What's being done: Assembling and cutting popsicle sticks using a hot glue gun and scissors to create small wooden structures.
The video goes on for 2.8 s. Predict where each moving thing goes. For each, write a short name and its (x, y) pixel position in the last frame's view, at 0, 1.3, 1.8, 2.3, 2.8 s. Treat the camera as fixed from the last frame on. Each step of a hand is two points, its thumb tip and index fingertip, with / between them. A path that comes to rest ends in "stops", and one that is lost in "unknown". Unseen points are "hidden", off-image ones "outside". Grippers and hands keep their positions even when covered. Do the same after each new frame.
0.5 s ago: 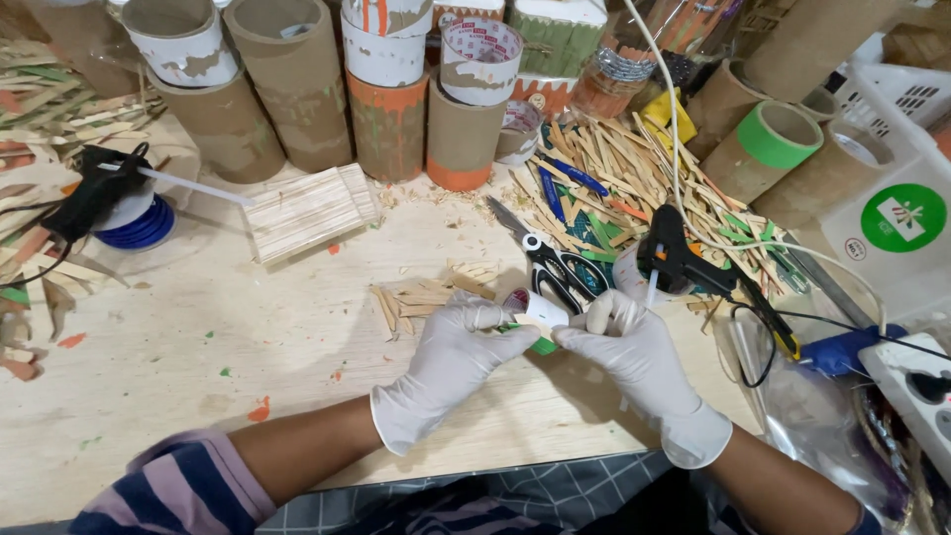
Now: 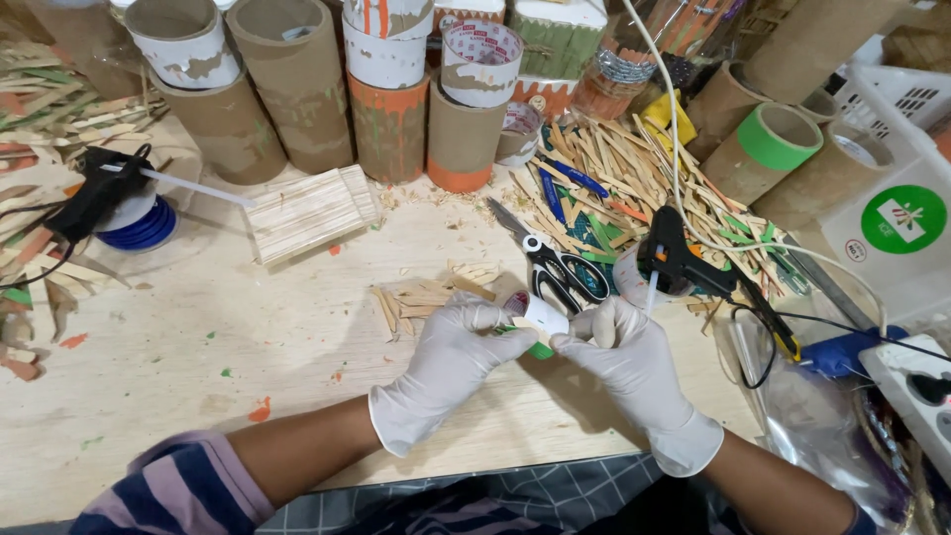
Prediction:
small cardboard ring with green and plain sticks: (538, 325) (428, 231) (420, 225) stops
black hot glue gun with orange trigger: (679, 260) (679, 260) (679, 260) (672, 256) (670, 241)
short plain popsicle stick piece: (529, 324) hidden hidden hidden (465, 252)
left hand: (541, 339)/(529, 328) (425, 242)/(435, 203) (352, 299)/(386, 301) (366, 288)/(387, 294) (441, 274)/(447, 272)
right hand: (547, 341)/(596, 349) (548, 366)/(569, 355) (691, 298)/(749, 238) (689, 301)/(706, 256) (722, 265)/(695, 215)

